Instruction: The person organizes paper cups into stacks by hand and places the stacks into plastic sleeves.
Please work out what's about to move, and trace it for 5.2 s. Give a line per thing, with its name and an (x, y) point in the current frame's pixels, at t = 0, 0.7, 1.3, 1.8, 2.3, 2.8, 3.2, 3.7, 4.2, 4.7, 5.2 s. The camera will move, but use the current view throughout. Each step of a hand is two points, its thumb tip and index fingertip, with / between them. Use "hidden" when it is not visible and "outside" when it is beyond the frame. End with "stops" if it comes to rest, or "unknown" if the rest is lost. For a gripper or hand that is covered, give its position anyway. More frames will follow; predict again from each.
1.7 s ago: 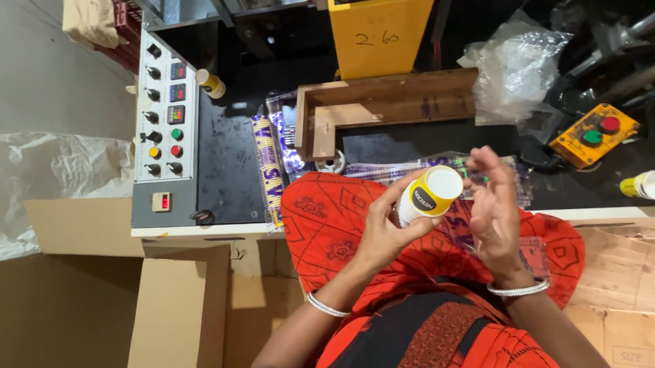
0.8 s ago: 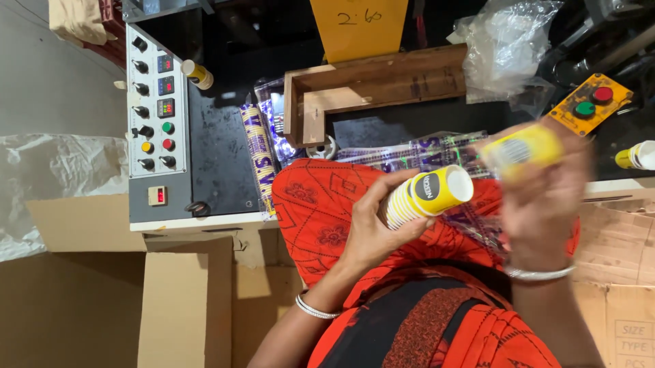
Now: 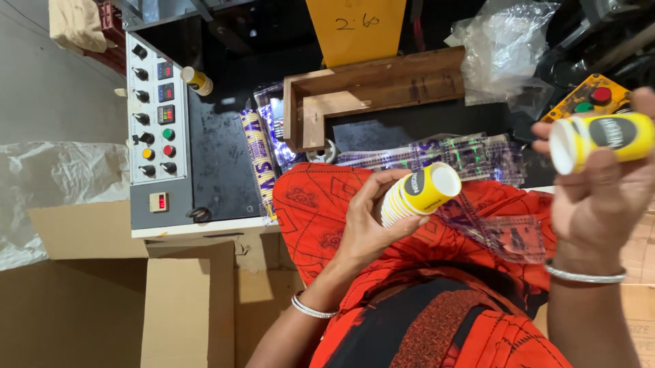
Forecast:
short stack of yellow paper cups: (419, 194) (413, 197) (414, 201) (393, 173) (370, 164) (353, 137) (349, 133) (355, 130) (375, 144) (367, 135) (367, 138)
small bunch of nested yellow cups: (601, 140) (609, 142) (547, 140) (468, 119) (401, 131) stops
yellow paper cup: hidden hidden hidden hidden hidden (451, 112) (422, 119) (424, 105) (407, 80) stops
yellow paper cup: hidden hidden hidden hidden hidden hidden hidden hidden (389, 121) (462, 113) (442, 115)
left hand: (425, 220)/(409, 175) (421, 224)/(404, 178) (415, 222)/(407, 180) (399, 190)/(374, 156) (378, 181)/(361, 150) (362, 143)/(353, 124) (357, 134)/(346, 120) (360, 135)/(350, 120) (381, 154)/(381, 125) (373, 142)/(368, 125) (372, 147)/(366, 124)
right hand: (593, 158)/(618, 109) (592, 155)/(638, 110) (568, 139)/(563, 110) (449, 128)/(479, 103) (399, 136)/(417, 109) (436, 119)/(457, 101) (420, 132)/(432, 111) (429, 136)/(430, 113) (392, 133)/(407, 103) (458, 122)/(472, 105) (446, 136)/(450, 114)

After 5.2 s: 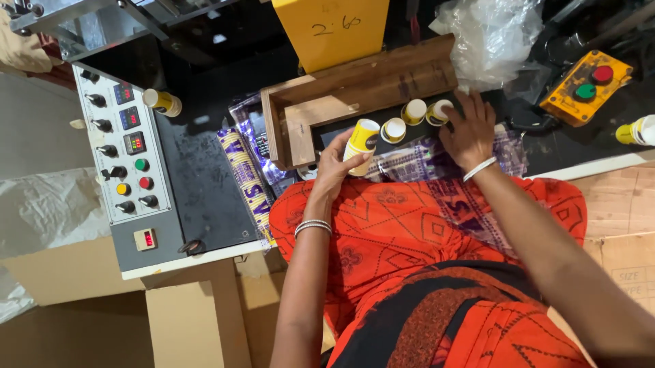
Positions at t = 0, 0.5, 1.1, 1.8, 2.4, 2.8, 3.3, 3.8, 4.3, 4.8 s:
short stack of yellow paper cups: (360, 146) (370, 150) (374, 155) (368, 152) (367, 147) (368, 147) (368, 146) (366, 143) (364, 140) (369, 148)
small bunch of nested yellow cups: (393, 130) (393, 130) (393, 130) (393, 130) (393, 130) (393, 130) (393, 130) (392, 131) (389, 81) (389, 81)
yellow paper cup: hidden hidden (453, 102) (458, 114) (465, 108) (433, 117) (423, 112) hidden hidden hidden
left hand: (368, 157)/(356, 130) (375, 164)/(369, 134) (380, 167)/(367, 131) (376, 164)/(362, 135) (375, 162)/(361, 134) (375, 160)/(361, 133) (375, 160)/(361, 132) (373, 156)/(358, 130) (372, 153)/(356, 128) (377, 159)/(362, 129)
right hand: (443, 130)/(446, 107) (405, 142)/(417, 103) (450, 108)/(476, 88) (464, 134)/(460, 107) (463, 120)/(463, 94) (434, 125)/(433, 100) (425, 125)/(418, 100) (389, 144)/(386, 104) (402, 100)/(426, 60) (397, 126)/(405, 93)

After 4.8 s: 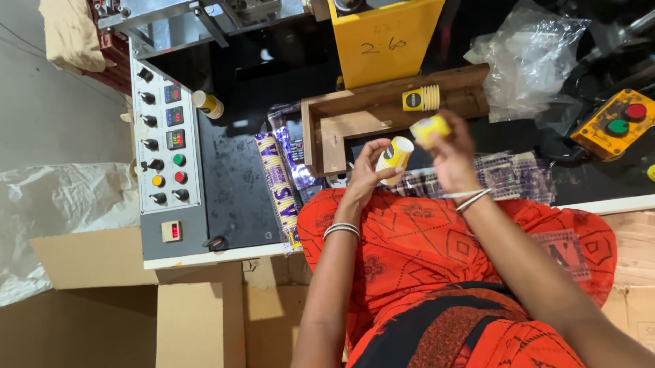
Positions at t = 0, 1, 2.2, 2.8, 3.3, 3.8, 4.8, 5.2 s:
short stack of yellow paper cups: (394, 159) (390, 155) (393, 162) (395, 165) (403, 162) (413, 159) (443, 136) (439, 140)
yellow paper cup: (432, 130) (471, 128) (478, 129) stops
left hand: (401, 170)/(389, 142) (397, 168)/(384, 143) (399, 174)/(387, 145) (394, 177)/(386, 149) (399, 177)/(390, 149) (399, 163)/(402, 162) (383, 152)/(390, 150) (384, 151)/(393, 150)
right hand: (424, 140)/(433, 111) (453, 149)/(467, 121) (426, 145)/(437, 124) (426, 145)/(432, 130) (416, 157)/(418, 133) (405, 174)/(425, 142) (424, 151)/(445, 119) (415, 156)/(443, 117)

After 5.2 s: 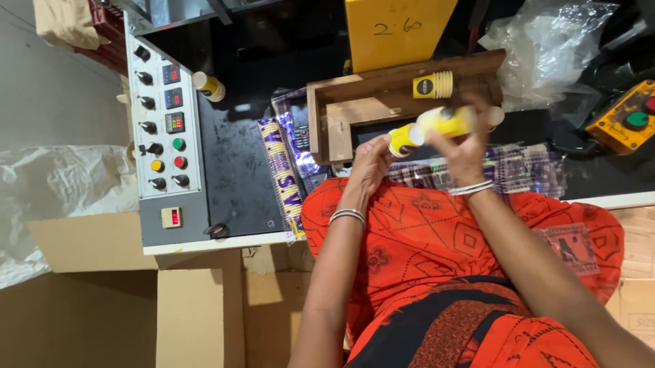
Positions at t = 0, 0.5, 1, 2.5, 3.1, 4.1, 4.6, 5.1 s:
short stack of yellow paper cups: (446, 124) (446, 126) (427, 151) (465, 78) (412, 84) hidden hidden hidden
small bunch of nested yellow cups: (433, 86) (433, 86) (433, 86) (433, 86) (379, 88) (336, 93) stops
left hand: (387, 135)/(397, 134) (394, 137)/(406, 136) (403, 151)/(412, 151) (402, 140)/(406, 138) (391, 132)/(391, 130) (375, 127)/(376, 131) (382, 126)/(382, 128) (395, 119)/(401, 121)
right hand: (421, 140)/(451, 99) (437, 134)/(472, 97) (416, 166)/(435, 133) (479, 95)/(493, 59) (420, 97)/(443, 84) outside outside outside

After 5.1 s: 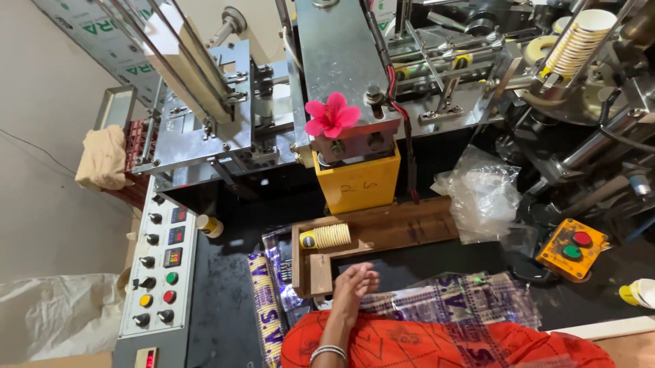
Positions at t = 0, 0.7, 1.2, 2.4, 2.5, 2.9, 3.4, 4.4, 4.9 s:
long stack of yellow paper cups: hidden (438, 293) outside outside outside outside outside outside outside
medium stack of yellow paper cups: hidden hidden hidden hidden hidden hidden hidden outside (543, 358)
left hand: (364, 266)/(370, 266) (357, 330)/(338, 292) outside/(403, 335) outside outside outside outside outside outside
right hand: (599, 94)/(612, 67) (514, 309)/(517, 288) outside outside/(492, 339) outside/(448, 354) outside/(440, 344) outside/(444, 348) outside/(462, 348) outside/(552, 316)

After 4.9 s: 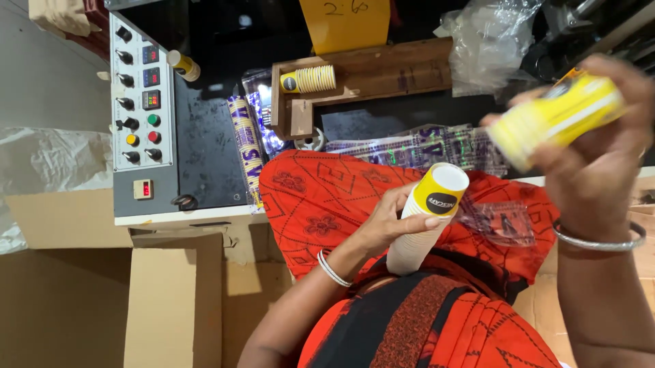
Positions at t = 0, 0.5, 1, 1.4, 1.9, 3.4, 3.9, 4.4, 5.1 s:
long stack of yellow paper cups: (426, 220) (425, 227) (431, 223) (427, 226) (421, 233) (415, 231) (417, 214) (410, 212) (411, 212)
medium stack of yellow paper cups: (556, 120) (462, 173) (555, 137) (571, 132) (471, 174) (449, 163) (466, 114) (410, 77) (358, 66)
left hand: (434, 225)/(446, 194) (439, 227)/(450, 199) (445, 233)/(455, 204) (441, 230)/(447, 208) (441, 233)/(449, 208) (431, 228)/(437, 203) (426, 210)/(435, 196) (414, 206)/(428, 202) (415, 212)/(428, 197)
right hand: (534, 141)/(586, 68) (454, 207)/(481, 136) (480, 187)/(565, 125) (523, 165)/(631, 113) (450, 213)/(482, 157) (438, 205)/(477, 137) (441, 165)/(476, 94) (419, 93)/(414, 59) (450, 123)/(428, 104)

